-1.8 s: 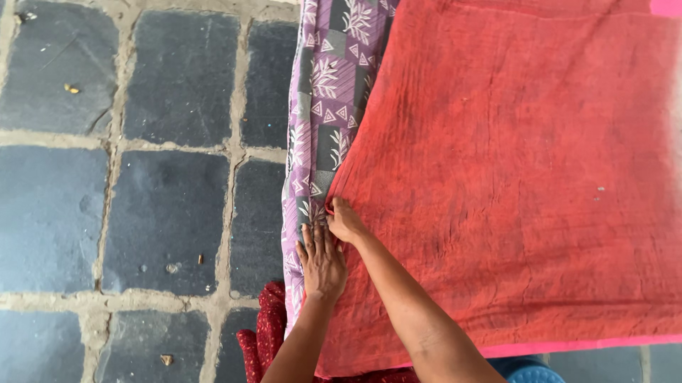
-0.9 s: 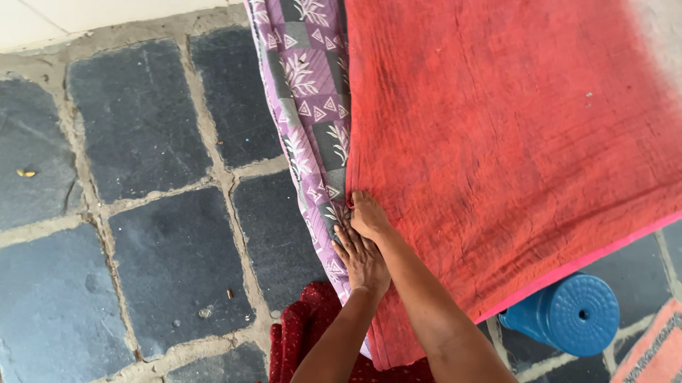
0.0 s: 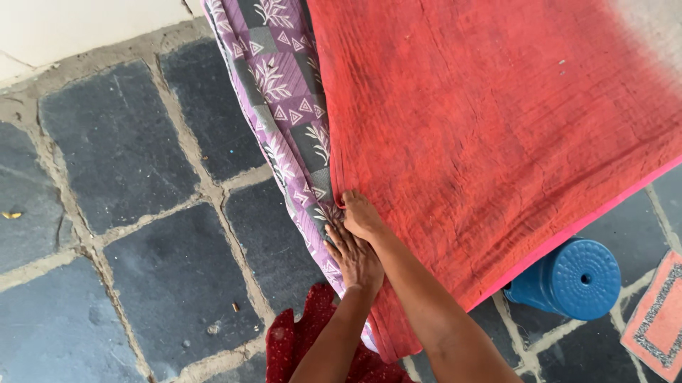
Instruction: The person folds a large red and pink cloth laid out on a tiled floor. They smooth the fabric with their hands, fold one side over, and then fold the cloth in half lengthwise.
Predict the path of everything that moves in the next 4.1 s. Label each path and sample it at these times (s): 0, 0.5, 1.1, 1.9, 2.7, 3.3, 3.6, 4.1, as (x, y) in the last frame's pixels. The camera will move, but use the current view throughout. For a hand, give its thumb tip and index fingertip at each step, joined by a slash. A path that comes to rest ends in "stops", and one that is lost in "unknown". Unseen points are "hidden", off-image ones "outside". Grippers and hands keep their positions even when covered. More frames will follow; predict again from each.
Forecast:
large red cloth with pink border: (485, 122) (487, 129) (488, 134) (491, 130) (472, 144) (445, 142) stops
left hand: (374, 242)/(347, 219) (385, 253)/(357, 223) (378, 252)/(350, 230) (352, 191)/(347, 203) (329, 127)/(320, 136) (302, 133)/(289, 138) (305, 136)/(291, 141) (304, 138)/(290, 144)
right hand: (348, 212)/(346, 198) (348, 216)/(350, 199) (348, 211)/(355, 209) (359, 218)/(359, 218) (344, 224)/(348, 226) (337, 219)/(338, 218) (337, 219)/(343, 215) (332, 216)/(338, 214)

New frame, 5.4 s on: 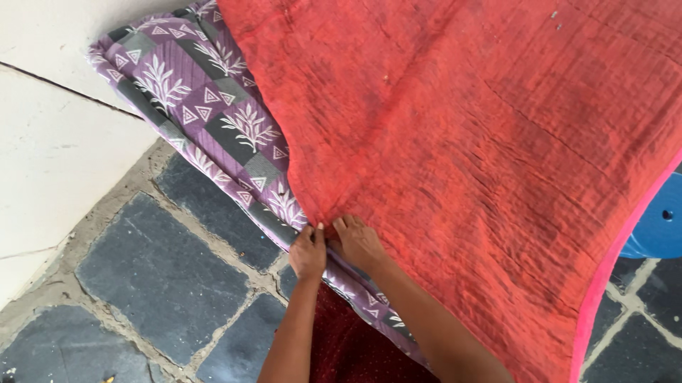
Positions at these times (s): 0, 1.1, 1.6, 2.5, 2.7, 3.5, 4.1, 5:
large red cloth with pink border: (469, 138) (446, 138) (428, 148) (401, 160) (404, 165) (378, 146) stops
left hand: (320, 225)/(316, 237) (279, 141)/(262, 147) (257, 154)/(242, 164) (252, 140)/(239, 151) (242, 155)/(226, 168) (241, 154)/(236, 123) (311, 167)/(307, 141) (454, 323)/(477, 293)
right hand: (330, 240)/(337, 226) (328, 242)/(341, 229) (350, 245)/(349, 242) (329, 239)/(338, 239) (325, 260)/(334, 256) (367, 216)/(374, 217) (392, 222)/(416, 210) (496, 281)/(509, 271)

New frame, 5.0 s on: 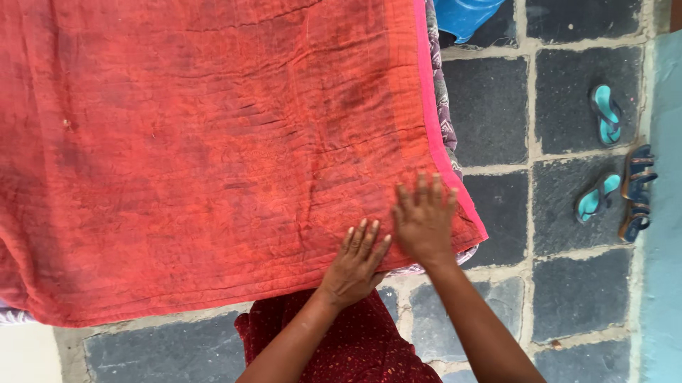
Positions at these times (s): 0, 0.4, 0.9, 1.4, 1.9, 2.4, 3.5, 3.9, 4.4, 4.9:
large red cloth with pink border: (218, 149) (220, 144) (227, 141) (211, 148) (187, 170) (227, 151) (167, 125) (142, 128) (143, 131) (137, 127)
left hand: (387, 273)/(385, 233) (399, 250)/(395, 238) (409, 255)/(405, 261) (400, 299)/(403, 287) (327, 376)/(348, 373) outside (23, 268)/(36, 246) outside outside/(46, 272) outside/(37, 260)
right hand: (395, 205)/(402, 182) (443, 186)/(462, 180) (450, 192)/(464, 204) (442, 210)/(449, 203) (407, 206)/(410, 184) (231, 274)/(223, 244) (209, 293)/(193, 263) (216, 290)/(201, 259) (215, 290)/(200, 259) (216, 286)/(204, 255)

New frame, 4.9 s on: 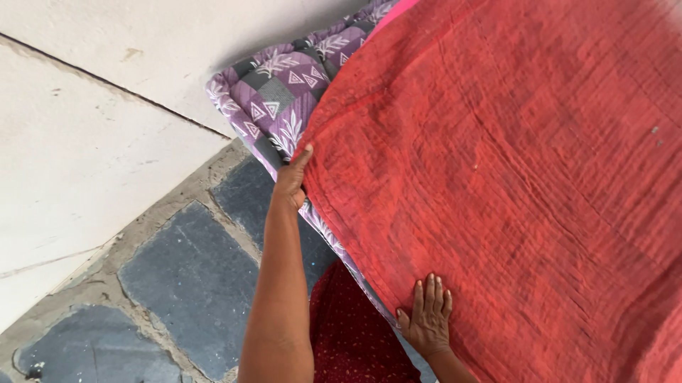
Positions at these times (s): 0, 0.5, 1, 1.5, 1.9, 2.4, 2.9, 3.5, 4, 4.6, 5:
large red cloth with pink border: (506, 181) (495, 165) (487, 155) (486, 151) (481, 152) (477, 155) (471, 154) (474, 171) (473, 170) (464, 192) (464, 192)
left hand: (310, 147)/(310, 154) (300, 161)/(297, 173) (286, 178)/(279, 163) (274, 141)/(271, 142) (267, 134)/(263, 133) (263, 131)/(265, 135) (233, 132)/(227, 143) (309, 128)/(302, 114) (323, 143)/(312, 118) (331, 135)/(308, 112) (330, 134)/(310, 111)
right hand: (400, 309)/(421, 281) (375, 289)/(386, 258) (323, 253)/(335, 214) (327, 256)/(340, 218) (332, 254)/(346, 218) (316, 232)/(336, 214) (317, 232)/(325, 230) (312, 231)/(319, 230) (320, 224)/(322, 219) (378, 128)/(404, 117) (338, 155)/(341, 138)

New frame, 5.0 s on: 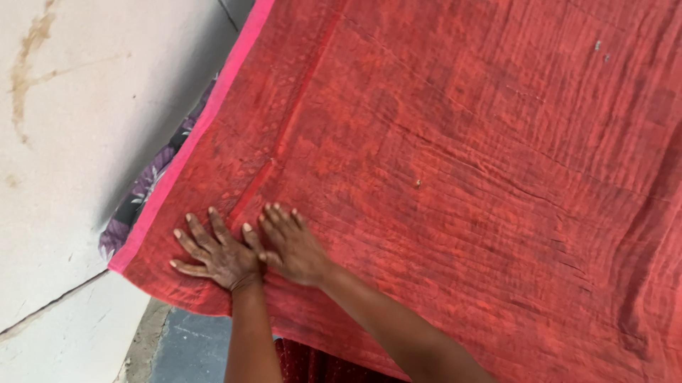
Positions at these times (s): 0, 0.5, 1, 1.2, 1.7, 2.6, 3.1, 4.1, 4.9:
left hand: (245, 220)/(208, 206) (240, 220)/(204, 207) (247, 221)/(208, 209) (251, 223)/(213, 209) (254, 221)/(216, 209) (230, 221)/(195, 208) (213, 221)/(176, 209) (199, 230)/(161, 218) (164, 248)/(135, 235)
right hand: (258, 255)/(261, 215) (412, 181)/(442, 168) (411, 186)/(440, 171) (413, 186)/(441, 171) (414, 186)/(442, 171) (401, 183)/(427, 168) (387, 181)/(414, 166) (197, 199)/(200, 169) (188, 201)/(190, 171)

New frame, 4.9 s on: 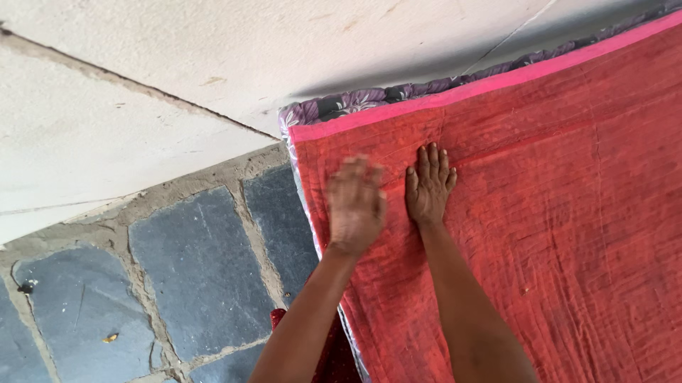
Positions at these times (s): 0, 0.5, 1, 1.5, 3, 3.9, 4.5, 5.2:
large red cloth with pink border: (506, 213) (506, 226) (505, 236) (510, 241) (549, 286) (541, 272) (543, 288) (543, 288)
left hand: (382, 190)/(379, 162) (302, 171)/(299, 179) (288, 174)/(285, 177) (295, 181)/(289, 181) (377, 204)/(366, 169) (370, 221)/(349, 183) (367, 234)/(340, 199) (365, 263)/(345, 230)
right hand: (409, 168)/(424, 147) (409, 179)/(430, 160) (318, 276)/(330, 257) (335, 267)/(342, 273) (351, 298)/(370, 293) (345, 291)/(351, 290) (366, 291)/(386, 263) (361, 292)/(385, 263)

